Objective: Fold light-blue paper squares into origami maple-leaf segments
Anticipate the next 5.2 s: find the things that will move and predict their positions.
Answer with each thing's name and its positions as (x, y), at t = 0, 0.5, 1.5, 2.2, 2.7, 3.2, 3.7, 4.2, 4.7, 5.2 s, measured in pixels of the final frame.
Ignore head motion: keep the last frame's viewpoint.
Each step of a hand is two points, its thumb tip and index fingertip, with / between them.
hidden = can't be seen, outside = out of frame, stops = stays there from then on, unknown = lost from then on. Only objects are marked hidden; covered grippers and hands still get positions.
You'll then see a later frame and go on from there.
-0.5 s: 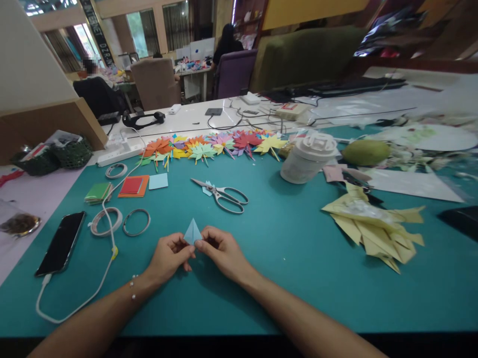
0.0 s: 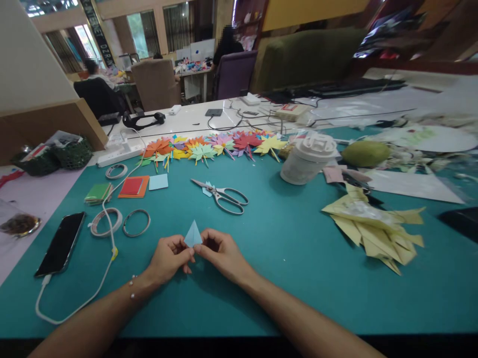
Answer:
left hand: (199, 249)/(189, 254) (200, 252)/(191, 257) (197, 248)/(190, 252) (191, 241)/(183, 234) (192, 245)/(188, 247) (190, 241)/(186, 237) (194, 246)/(187, 243) (194, 245)/(187, 236) (186, 237)/(183, 236) (184, 243)/(192, 245)
right hand: (192, 242)/(199, 248) (197, 233)/(204, 244) (195, 239)/(200, 250) (196, 239)/(203, 247) (197, 242)/(203, 250) (197, 240)/(201, 250) (196, 243)/(198, 254) (196, 245)/(197, 255) (199, 243)/(204, 250) (203, 240)/(208, 246)

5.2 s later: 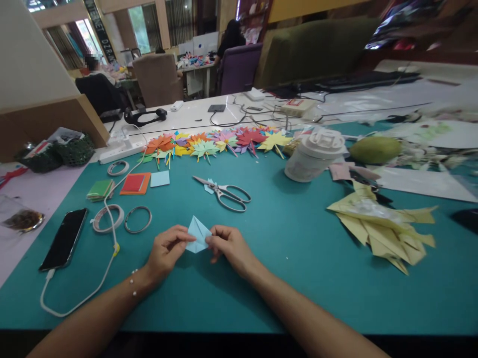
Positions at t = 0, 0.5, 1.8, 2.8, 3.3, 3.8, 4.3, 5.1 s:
left hand: (185, 241)/(193, 242) (193, 248)/(189, 245) (191, 246)/(189, 230) (188, 242)/(186, 231) (189, 244)/(190, 232) (190, 247)/(192, 233) (188, 248)/(189, 240) (187, 252)/(191, 240)
right hand: (204, 238)/(209, 244) (200, 238)/(208, 246) (200, 239)/(209, 248) (206, 240)/(214, 248) (204, 242)/(214, 251) (204, 242)/(215, 254) (203, 244)/(217, 258) (204, 246)/(217, 260)

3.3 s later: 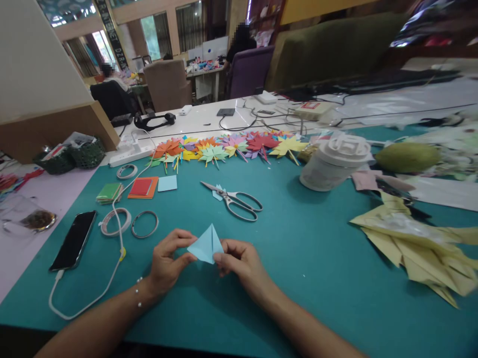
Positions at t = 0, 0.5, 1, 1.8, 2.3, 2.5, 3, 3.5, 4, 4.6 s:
light-blue folded origami paper: (208, 245) (207, 248) (207, 249) (208, 252) (209, 254) (209, 254) (208, 248) (208, 246) (207, 239) (214, 230)
left hand: (195, 254)/(197, 242) (196, 258)/(199, 243) (194, 259)/(195, 250) (193, 264)/(198, 251) (192, 267)/(198, 254) (193, 265)/(199, 256) (193, 258)/(201, 244) (194, 252)/(200, 248) (192, 240)/(192, 243) (201, 228)/(201, 233)
right hand: (211, 254)/(222, 264) (211, 254)/(223, 267) (210, 256)/(225, 272) (211, 258)/(225, 274) (211, 260)/(226, 275) (210, 260)/(225, 275) (212, 254)/(223, 266) (209, 252)/(220, 264) (205, 245)/(216, 258) (212, 237)/(222, 249)

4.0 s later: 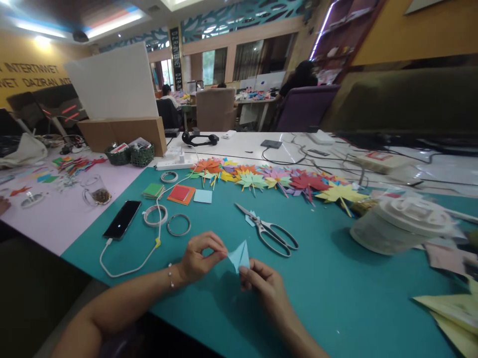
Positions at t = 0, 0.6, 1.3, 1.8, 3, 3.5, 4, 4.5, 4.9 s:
light-blue folded origami paper: (240, 257) (247, 252) (247, 257) (247, 259) (248, 268) stops
left hand: (227, 251)/(225, 255) (236, 245)/(234, 250) (234, 250)/(232, 257) (226, 247)/(228, 250) (235, 266)/(236, 267) (235, 265)/(235, 267) (232, 263)/(232, 262) (233, 265)/(231, 265) (229, 264)/(231, 267)
right hand: (237, 262)/(244, 278) (243, 257)/(250, 272) (243, 262)/(252, 280) (248, 264)/(258, 285) (245, 274)/(254, 295) stops

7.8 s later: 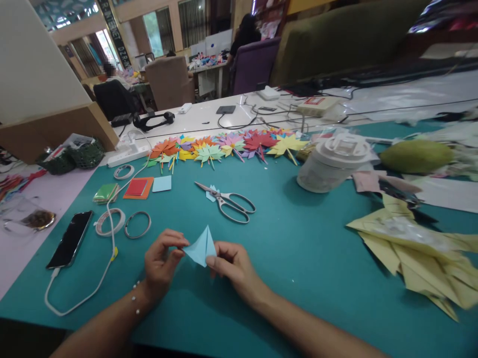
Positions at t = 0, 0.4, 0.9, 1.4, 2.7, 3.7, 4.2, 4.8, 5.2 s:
left hand: (181, 251)/(186, 247) (190, 253)/(191, 254) (190, 253)/(195, 250) (189, 253)/(197, 248) (192, 250)/(197, 254) (196, 245)/(189, 253) (198, 246)/(191, 253) (199, 246)/(193, 252) (202, 247)/(194, 247)
right hand: (202, 256)/(213, 268) (200, 258)/(211, 269) (200, 258)/(211, 268) (202, 257)/(212, 267) (204, 252)/(214, 263) (206, 249)/(201, 250) (208, 244)/(207, 254) (204, 248)/(207, 261) (202, 248)/(207, 259)

